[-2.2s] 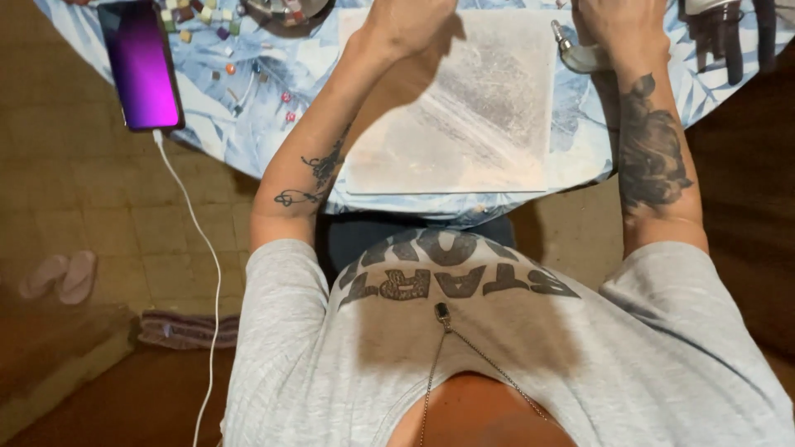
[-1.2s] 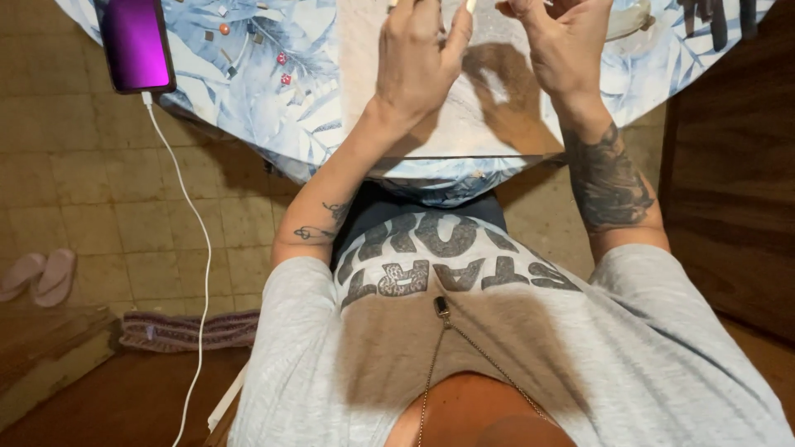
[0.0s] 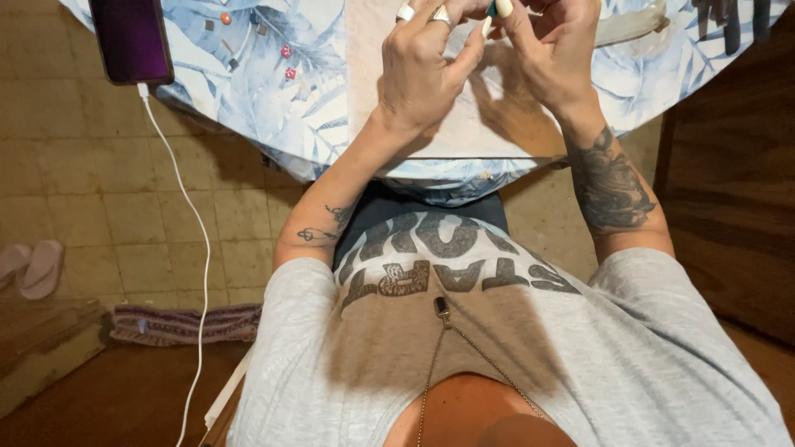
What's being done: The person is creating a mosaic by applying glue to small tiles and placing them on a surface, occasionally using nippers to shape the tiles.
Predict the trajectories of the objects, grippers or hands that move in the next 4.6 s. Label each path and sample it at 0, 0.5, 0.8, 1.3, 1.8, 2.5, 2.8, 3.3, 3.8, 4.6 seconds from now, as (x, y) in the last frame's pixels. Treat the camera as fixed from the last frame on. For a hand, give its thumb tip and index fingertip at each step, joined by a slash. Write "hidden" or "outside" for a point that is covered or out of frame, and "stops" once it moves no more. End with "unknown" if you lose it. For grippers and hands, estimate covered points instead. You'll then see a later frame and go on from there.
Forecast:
small teal mosaic tile: (492, 10) (476, 10) (476, 16) (468, 20) (480, 56) hidden hidden hidden hidden hidden
left hand: (478, 24)/(477, 15) (467, 18)/(458, 20) (466, 28)/outside (459, 29)/(466, 4) (471, 81)/(467, 42) (445, 134)/(454, 100) stops
right hand: (500, 2)/outside outside/(484, 27) (482, 7)/(481, 42) (475, 19)/(475, 50) (489, 56)/(499, 69) (402, 10)/(419, 15) (518, 96)/(525, 97) (465, 61)/(474, 57) (416, 12)/(427, 22) (464, 52)/(480, 55)

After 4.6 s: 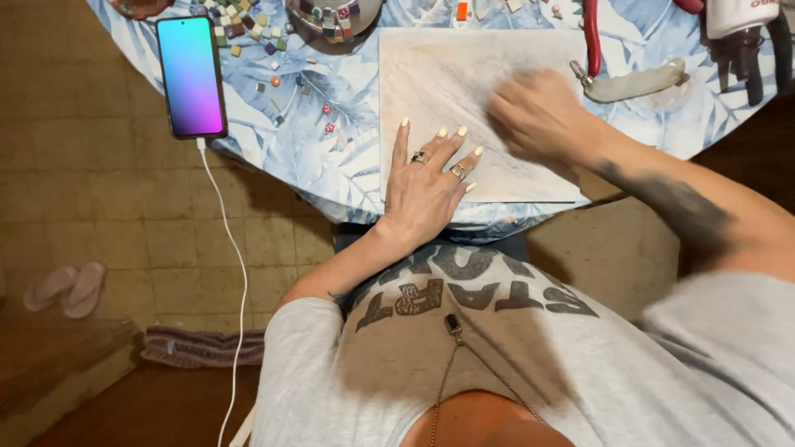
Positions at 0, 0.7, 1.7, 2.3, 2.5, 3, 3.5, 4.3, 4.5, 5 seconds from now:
small teal mosaic tile: hidden (529, 118) hidden hidden hidden hidden hidden (516, 130) (511, 135) (506, 134)
left hand: (468, 185)/(477, 155) (503, 141)/(514, 99) (471, 183)/(481, 142) (471, 181)/(479, 141) (470, 180)/(479, 140) (470, 181)/(476, 142) (469, 183)/(475, 145) (489, 149)/(509, 113) (487, 146)/(514, 117) (490, 146)/(499, 132)
right hand: (487, 111)/(502, 113) (538, 115)/(533, 141) (537, 139)/(549, 148) (503, 122)/(513, 125) (541, 144)/(552, 158) (521, 138)/(531, 143) (446, 84)/(458, 87) (523, 138)/(518, 148) (521, 135)/(511, 142) (521, 131)/(519, 154)

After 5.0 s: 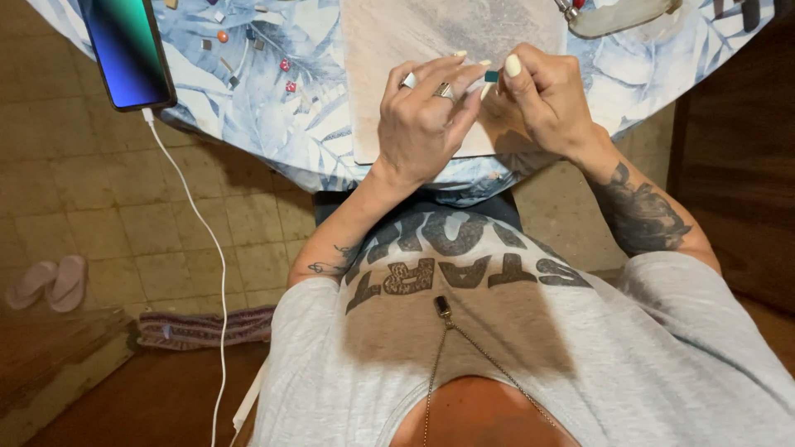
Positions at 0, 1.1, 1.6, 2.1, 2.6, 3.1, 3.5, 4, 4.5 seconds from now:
small teal mosaic tile: (491, 76) hidden hidden hidden hidden hidden (503, 48) (488, 50) hidden
left hand: (474, 91)/(483, 73) (456, 137)/(464, 98) (461, 141)/(462, 101) (461, 139)/(464, 98) (456, 137)/(464, 100) (456, 139)/(463, 100) (478, 74)/(486, 18) (472, 67)/(487, 37) (469, 106)/(472, 68)
right hand: (507, 70)/(506, 99) (490, 76)/(506, 83) (409, 24)/(425, 27) (448, 36)/(457, 41) (514, 88)/(525, 91) (496, 74)/(511, 79) (515, 45)/(517, 66) (498, 38)/(497, 64) (501, 77)/(515, 84)

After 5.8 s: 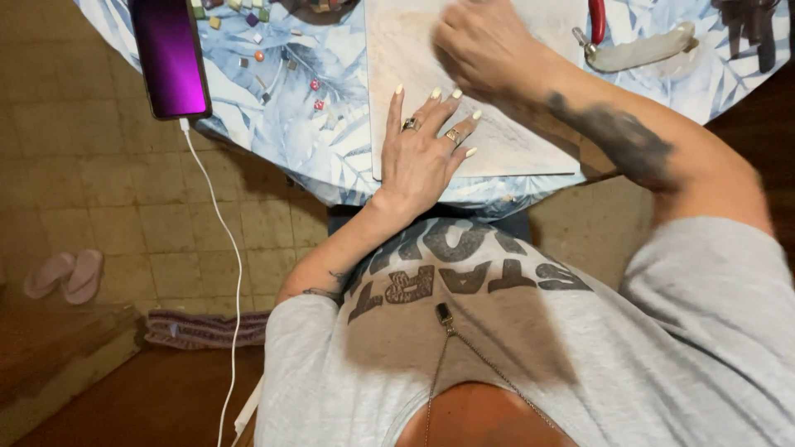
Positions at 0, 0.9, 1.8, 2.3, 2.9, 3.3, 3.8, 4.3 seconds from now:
small teal mosaic tile: hidden hidden (493, 99) (507, 101) (522, 103) (532, 104) (477, 97) (477, 98)
left hand: (466, 148)/(474, 120) (469, 145)/(479, 115) (483, 110)/(490, 85) (472, 148)/(479, 115) (464, 154)/(468, 122) (491, 141)/(493, 95) (459, 116)/(469, 85) (462, 118)/(471, 88)
right hand: (454, 51)/(459, 50) (559, 120)/(573, 129) (510, 94)/(507, 116) (534, 121)/(547, 130) (459, 70)/(471, 70) (536, 109)/(543, 125) (497, 97)/(478, 112) (504, 111)/(477, 115)

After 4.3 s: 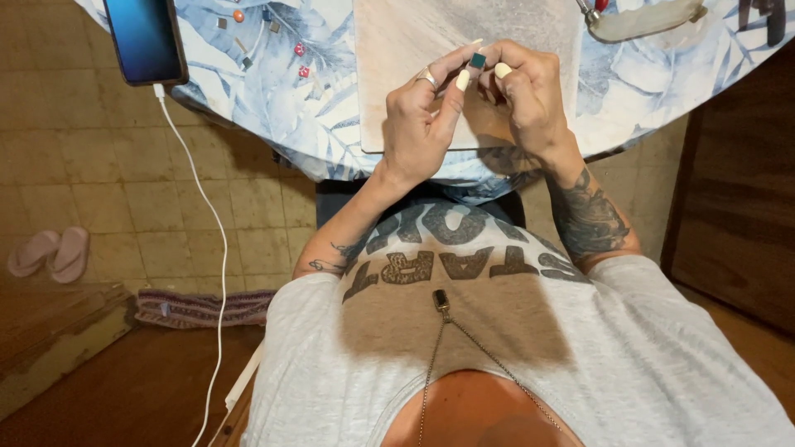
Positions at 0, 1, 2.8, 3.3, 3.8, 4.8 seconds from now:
small teal mosaic tile: (477, 61) (474, 74) hidden hidden hidden (525, 79)
white glue bottle with dark nozzle: hidden hidden hidden hidden (737, 37) (703, 57)
left hand: (460, 83)/(471, 48) (438, 96)/(446, 104) (523, 104)/(520, 92) (529, 91)/(530, 76) (525, 80)/(524, 70) (520, 83)/(508, 82)
right hand: (505, 76)/(476, 81) (476, 76)/(474, 65) unknown

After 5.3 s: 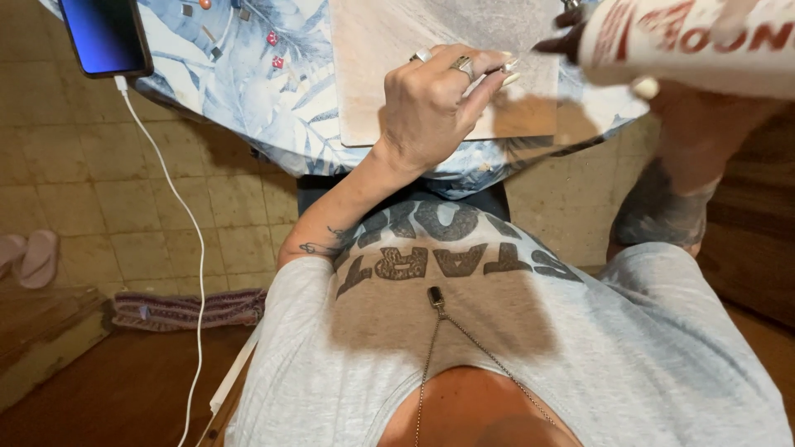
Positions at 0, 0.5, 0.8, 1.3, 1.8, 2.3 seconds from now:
small teal mosaic tile: (507, 70) (477, 50) (460, 38) (436, 62) hidden hidden
white glue bottle with dark nozzle: (696, 43) (690, 29) (686, 17) outside hidden hidden
left hand: (505, 74)/(501, 65) (484, 82)/(492, 70) (449, 56)/(480, 48) (430, 83)/(452, 73) (306, 75)/(297, 74) (316, 79)/(294, 67)

